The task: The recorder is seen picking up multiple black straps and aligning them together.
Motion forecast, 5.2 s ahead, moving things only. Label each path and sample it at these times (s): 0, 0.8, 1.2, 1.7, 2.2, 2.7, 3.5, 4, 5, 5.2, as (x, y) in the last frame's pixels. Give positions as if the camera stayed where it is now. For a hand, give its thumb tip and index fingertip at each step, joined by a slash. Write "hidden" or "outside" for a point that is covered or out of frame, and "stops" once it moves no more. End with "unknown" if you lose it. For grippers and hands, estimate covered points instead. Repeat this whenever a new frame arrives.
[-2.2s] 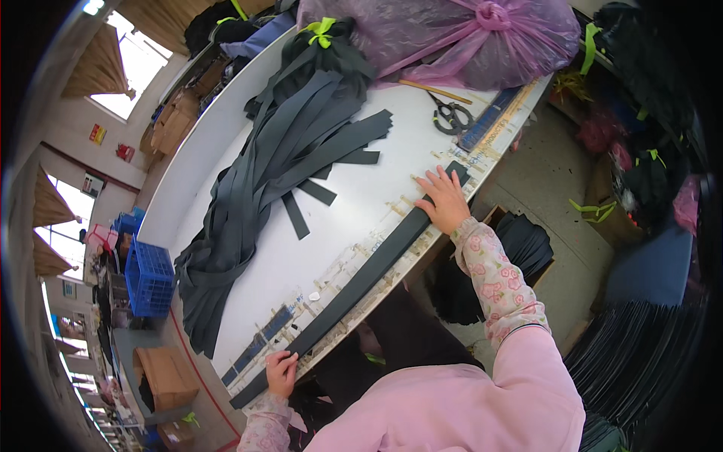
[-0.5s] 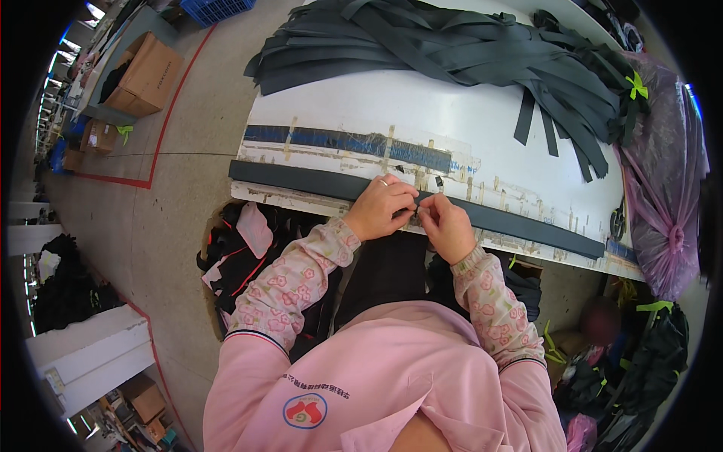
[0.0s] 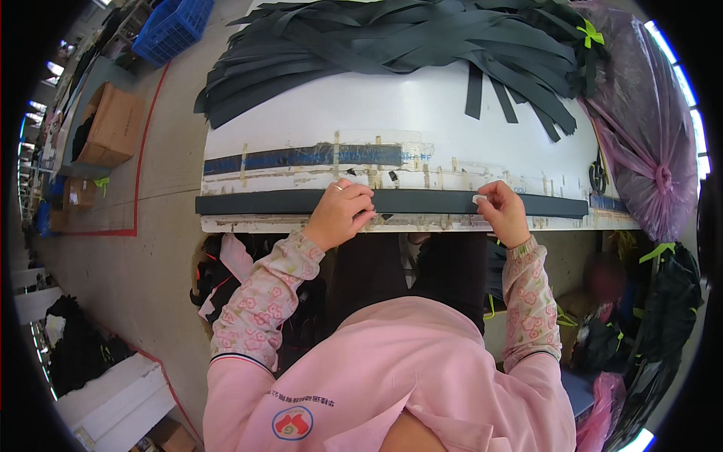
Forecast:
stack of black straps: (395, 201) (415, 200) (415, 200) (423, 201) (386, 198) (377, 202) (385, 201) (393, 200) (373, 199) (380, 197)
small white chalk piece: (478, 200) (474, 213) (472, 212) (385, 245) (403, 197) (385, 204) (405, 212) (477, 212) (383, 197) (388, 209)
left hand: (372, 216)/(369, 212) (359, 215)/(358, 209) (359, 215)/(357, 209) (348, 206)/(347, 197) (367, 203)/(370, 195) (372, 209)/(373, 198) (371, 209)/(372, 199) (366, 217)/(363, 200) (356, 202)/(364, 197) (371, 207)/(374, 196)
right hand: (480, 198)/(481, 196) (478, 213)/(480, 212) (477, 213)/(478, 210) (400, 240)/(389, 215) (412, 202)/(411, 197) (387, 209)/(387, 200) (407, 211)/(409, 208) (481, 214)/(482, 211) (389, 199)/(389, 193) (389, 210)/(389, 207)

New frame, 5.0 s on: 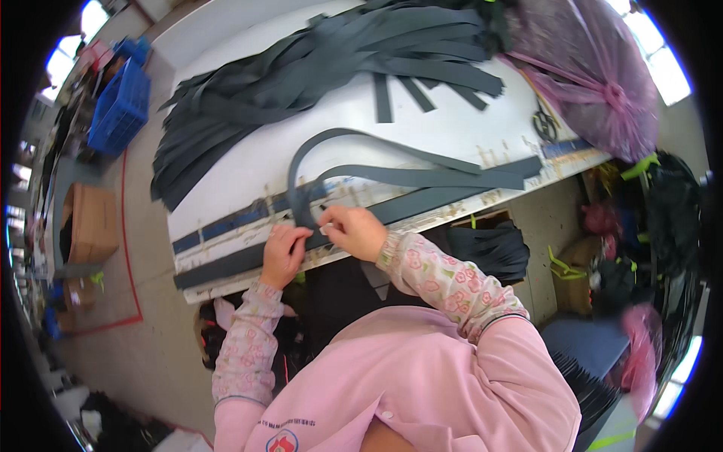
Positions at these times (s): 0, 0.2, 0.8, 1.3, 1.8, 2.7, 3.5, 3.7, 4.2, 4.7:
stack of black straps: (315, 234) (323, 230) (329, 231) (333, 228) (331, 228) (319, 231) (330, 231) (330, 229) (315, 231) (321, 229)
small white chalk piece: (325, 228) (332, 238) (374, 219) (420, 211) (377, 242) (325, 242) (418, 213) (422, 206) (322, 230) (328, 244)
left hand: (302, 241)/(308, 234) (318, 241)/(316, 231) (317, 242)/(315, 232) (315, 248)/(309, 235) (309, 243)/(307, 231) (317, 244)/(314, 233) (318, 250)/(311, 235) (317, 248)/(311, 236) (308, 241)/(312, 232) (318, 242)/(318, 230)
right hand: (327, 230)/(327, 224) (333, 239)/(333, 236) (375, 217)/(375, 214) (423, 210)/(425, 209) (381, 244)/(377, 237) (327, 241)/(327, 238) (422, 210)/(422, 208) (424, 205)/(423, 204) (326, 229)/(325, 219) (331, 241)/(332, 236)

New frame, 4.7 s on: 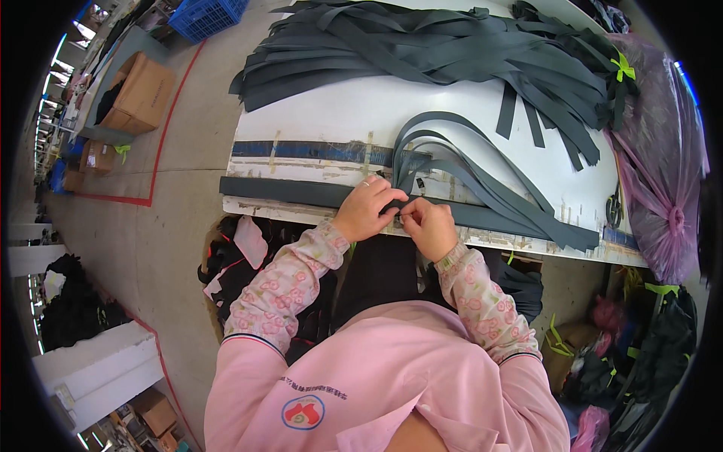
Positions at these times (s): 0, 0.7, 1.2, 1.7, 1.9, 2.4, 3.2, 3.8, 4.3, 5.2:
small white chalk piece: (402, 217) (491, 227) (428, 237) (402, 215) (403, 217) (492, 228) (423, 191) (400, 214) (434, 217) (492, 226)
right hand: (408, 215)/(410, 212) (496, 227)/(497, 225) (434, 232)/(431, 215) (404, 216)/(406, 214) (408, 215)/(409, 213) (495, 227)/(496, 227) (423, 193)/(430, 174) (403, 216)/(405, 213) (438, 217)/(437, 216) (496, 229)/(496, 226)

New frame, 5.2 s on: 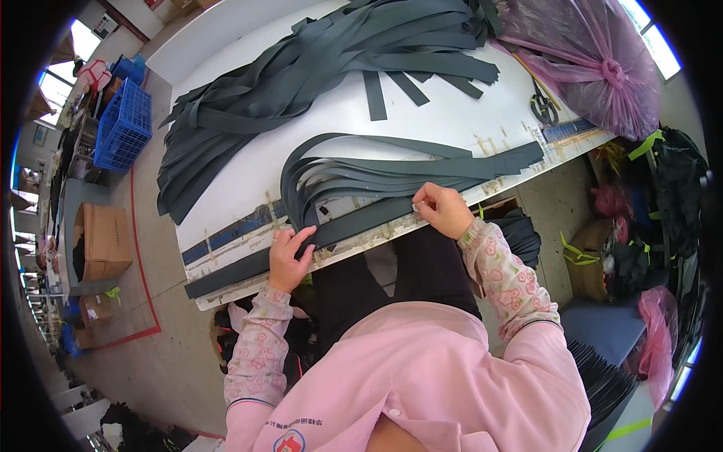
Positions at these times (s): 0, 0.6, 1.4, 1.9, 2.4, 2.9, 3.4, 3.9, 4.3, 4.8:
stack of black straps: (330, 229) (329, 230) (315, 225) (317, 221) (331, 231) (332, 229) (331, 227) (321, 218) (318, 220) (332, 230)
small white chalk piece: (416, 207) (416, 212) (330, 224) (328, 243) (421, 200) (416, 206) (361, 259) (333, 243) (330, 244) (419, 205)
right hand: (420, 207)/(420, 204) (421, 209)/(420, 207) (334, 221)/(331, 213) (331, 242)/(332, 240) (421, 198)/(422, 197) (418, 203)/(420, 203) (361, 247)/(351, 235) (335, 241)/(335, 239) (334, 240)/(335, 237) (422, 202)/(423, 201)

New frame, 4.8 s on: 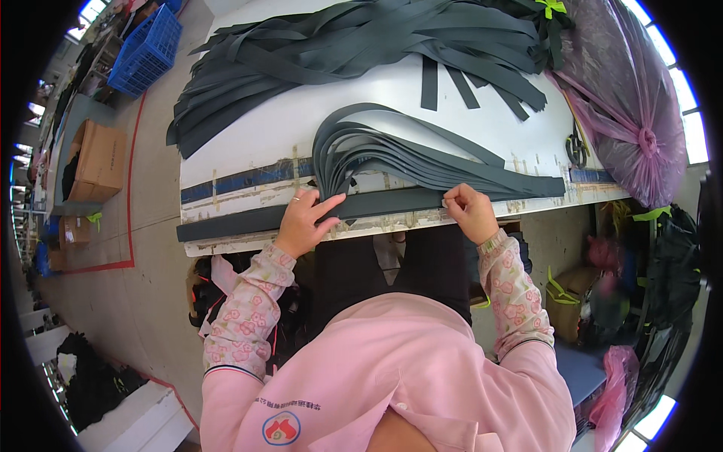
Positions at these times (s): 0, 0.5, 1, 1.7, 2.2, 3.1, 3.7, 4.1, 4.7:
stack of black straps: (355, 203) (356, 203) (354, 198) (342, 189) (355, 203) (358, 200) (350, 187) (344, 189) (356, 203)
small white chalk piece: (445, 202) (442, 204) (371, 234) (345, 216) (420, 199) (408, 222) (356, 213) (346, 215) (450, 199)
right hand: (449, 201)/(450, 199) (448, 202)/(447, 200) (374, 228)/(366, 209) (348, 214)/(349, 212) (421, 197)/(421, 196) (415, 221)/(411, 218) (358, 211)/(359, 209) (348, 214)/(350, 212) (451, 196)/(451, 196)

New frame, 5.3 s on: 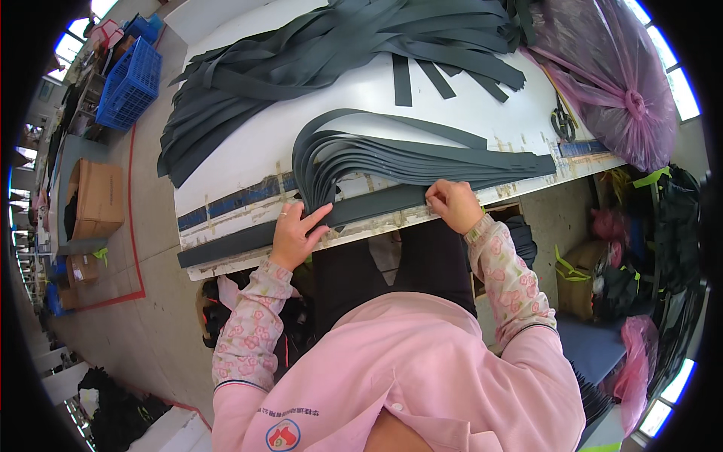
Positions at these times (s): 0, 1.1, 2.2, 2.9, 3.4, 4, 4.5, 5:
stack of black straps: (342, 209) (329, 199) (343, 210) (344, 208) (326, 203) (330, 198) (346, 211) (344, 211)
small white chalk piece: (429, 201) (337, 224) (435, 196) (430, 194) (335, 207) (335, 225) (435, 200) (429, 203)
right hand: (432, 196)/(433, 195) (339, 224)/(341, 221) (438, 191)/(438, 191) (430, 193)/(428, 193) (342, 205)/(338, 187) (338, 223)/(340, 221) (439, 197)/(440, 197) (433, 198)/(434, 198)

